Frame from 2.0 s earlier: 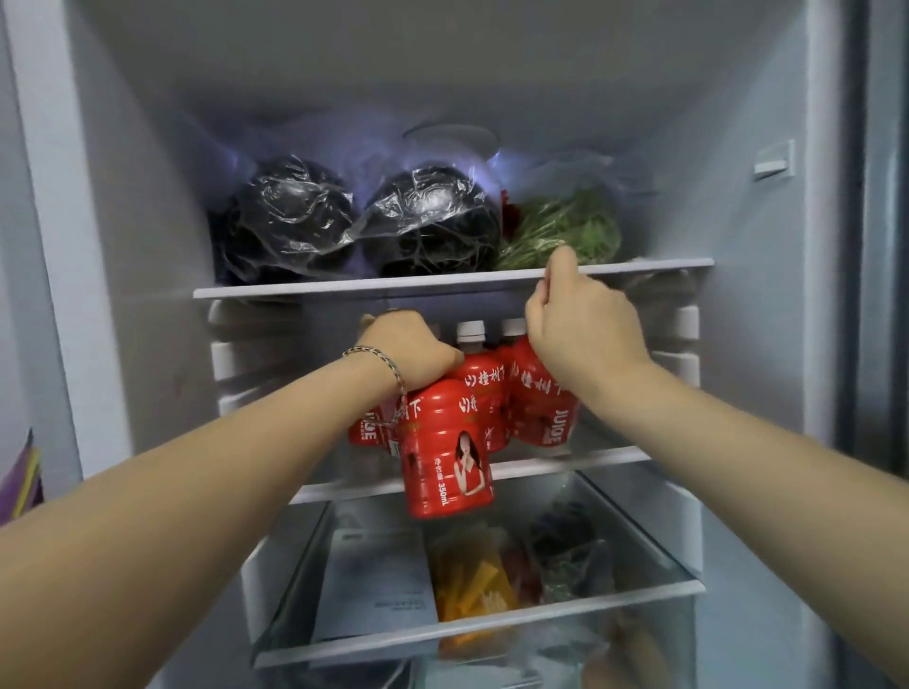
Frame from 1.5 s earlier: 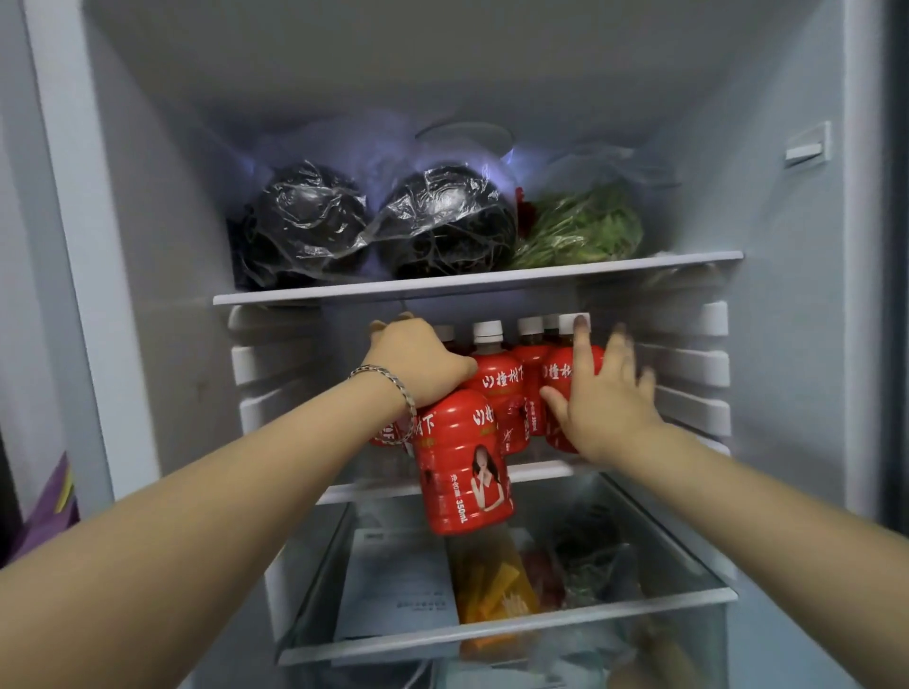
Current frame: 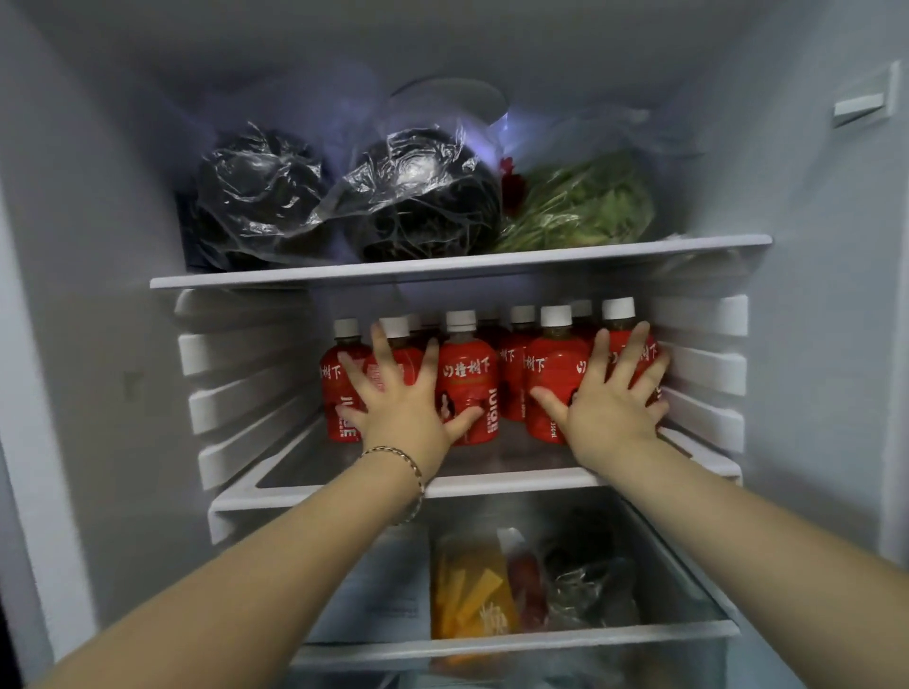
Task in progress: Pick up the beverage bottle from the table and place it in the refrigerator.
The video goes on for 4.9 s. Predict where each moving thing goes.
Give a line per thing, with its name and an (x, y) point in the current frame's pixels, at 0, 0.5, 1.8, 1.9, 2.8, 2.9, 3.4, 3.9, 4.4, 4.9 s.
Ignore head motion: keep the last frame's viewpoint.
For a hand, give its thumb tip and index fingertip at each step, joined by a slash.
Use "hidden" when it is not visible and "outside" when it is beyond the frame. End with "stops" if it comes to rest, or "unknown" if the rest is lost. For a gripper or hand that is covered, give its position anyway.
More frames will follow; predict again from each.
left hand: (480, 404)/(434, 333) (486, 421)/(490, 416) unknown
right hand: (531, 382)/(604, 324) (590, 470)/(600, 474) unknown

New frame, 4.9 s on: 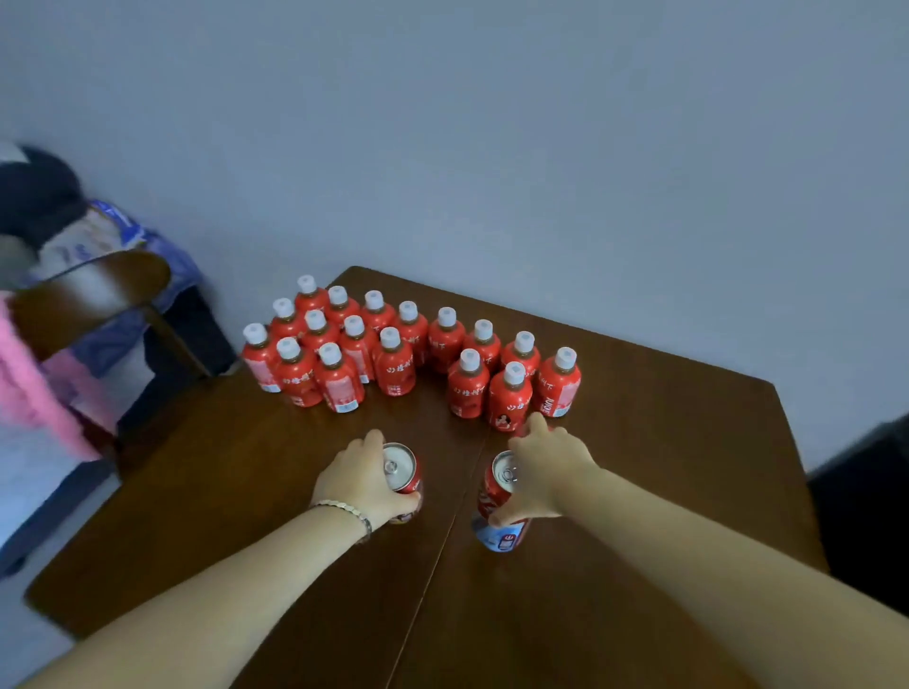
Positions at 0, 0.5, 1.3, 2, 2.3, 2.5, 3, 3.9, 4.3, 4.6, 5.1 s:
red cola can with yellow band: (401, 480) outside hidden hidden hidden hidden hidden hidden hidden hidden hidden
red cola can with blue patch: (501, 503) outside hidden hidden hidden hidden hidden hidden hidden hidden hidden
left hand: (423, 493)/(389, 444) outside unknown
right hand: (485, 522)/(511, 456) outside unknown

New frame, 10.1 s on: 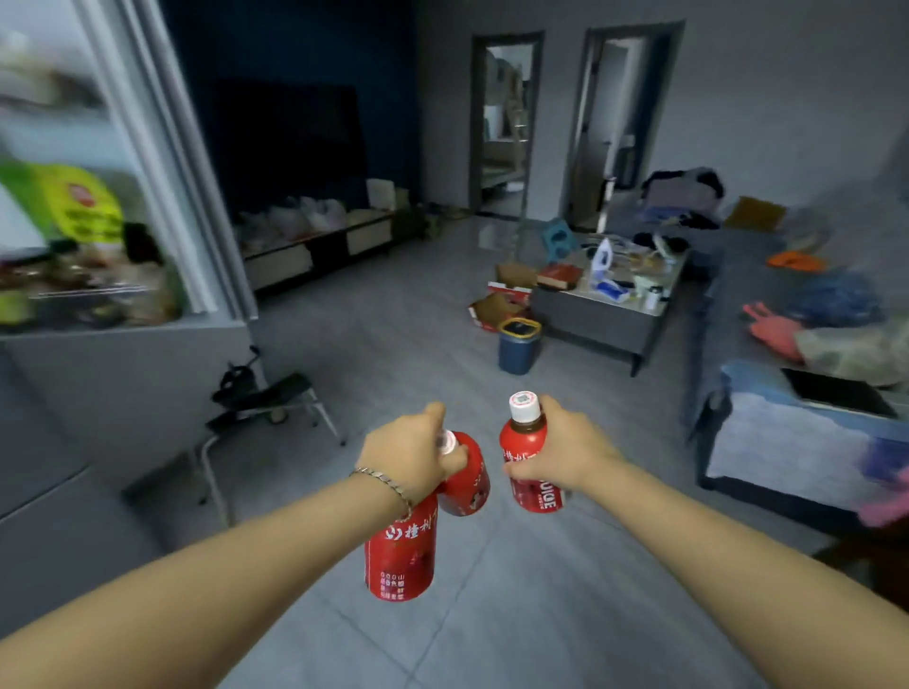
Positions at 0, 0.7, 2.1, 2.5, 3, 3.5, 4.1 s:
red juice bottle with white cap: (401, 544) outside outside outside outside outside hidden
red juice bottle with white cap: (460, 473) outside outside outside outside outside hidden
red juice bottle with white cap: (531, 455) (17, 348) outside outside outside outside outside
left hand: (466, 439)/(434, 427) outside outside outside outside outside outside
right hand: (500, 470)/(525, 421) outside outside outside outside outside outside

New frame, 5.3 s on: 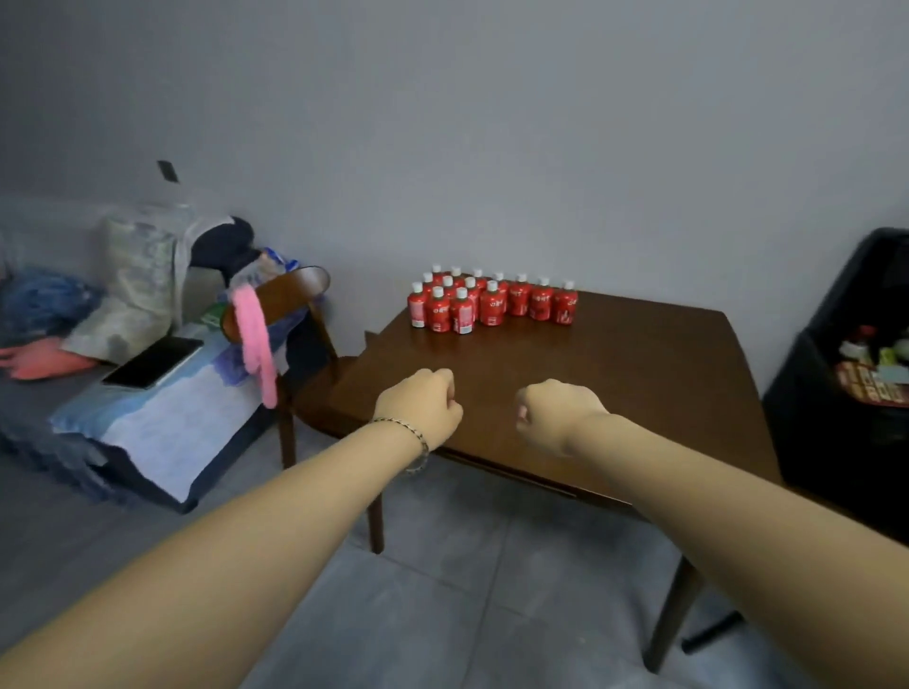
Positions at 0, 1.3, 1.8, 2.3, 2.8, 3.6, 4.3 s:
red juice bottle with white cap: (439, 311) hidden hidden (456, 300) (403, 397) hidden hidden
red juice bottle with white cap: (463, 311) (462, 291) (467, 296) (476, 278) (401, 348) hidden hidden
red juice bottle with white cap: (491, 304) (486, 288) (490, 295) (500, 276) (420, 340) hidden hidden
left hand: (454, 392)/(454, 394) (467, 297)/(458, 298) (469, 313)/(464, 305) (477, 271)/(467, 264) (389, 344)/(363, 348) unknown
right hand: (519, 412)/(519, 415) (479, 298)/(494, 291) (482, 307)/(499, 298) (486, 283)/(494, 268) (411, 354)/(391, 324) unknown

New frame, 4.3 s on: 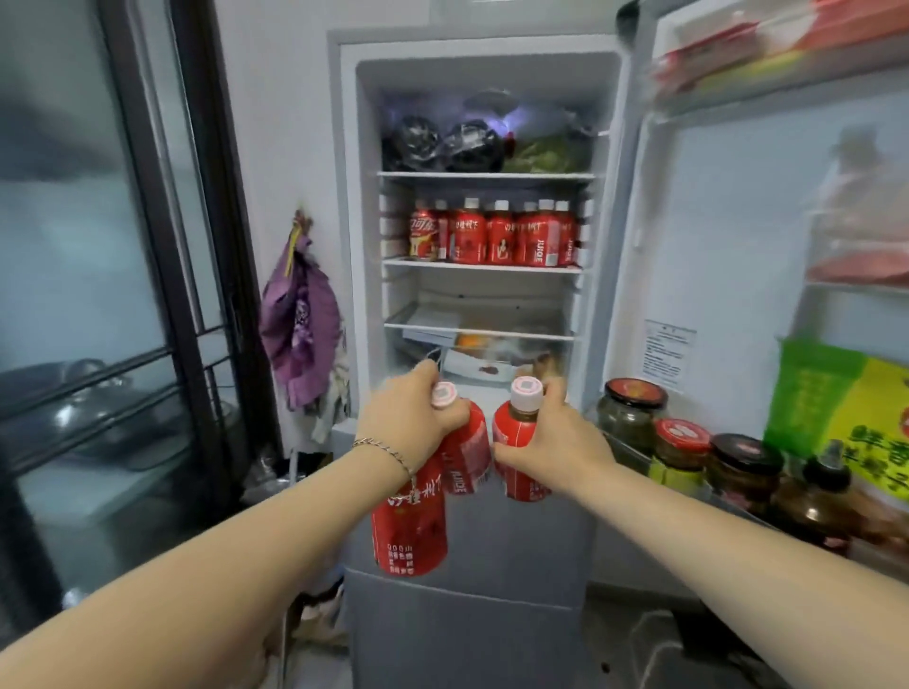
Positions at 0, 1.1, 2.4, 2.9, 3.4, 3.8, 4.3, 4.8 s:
red juice bottle with white cap: (409, 514) (401, 253) (410, 223) (409, 227) (408, 232) (408, 232) (408, 232) hidden
red juice bottle with white cap: (460, 440) (438, 227) (437, 230) (438, 231) (436, 222) (436, 227) (431, 229) hidden
red juice bottle with white cap: (523, 439) (505, 233) (508, 235) (514, 229) (520, 231) (516, 231) (504, 231) hidden
left hand: (464, 392)/(433, 390) (448, 202)/(434, 194) (434, 231)/(424, 210) (440, 240)/(422, 215) (480, 250)/(471, 210) (484, 251)/(466, 213) (497, 282)/(498, 276) (659, 473)/(659, 474)
right hand: (485, 442)/(536, 383) (495, 216)/(524, 209) (446, 244)/(457, 218) (476, 235)/(487, 208) (508, 235)/(530, 215) (512, 243)/(542, 215) (513, 314)/(511, 320) (675, 514)/(673, 528)

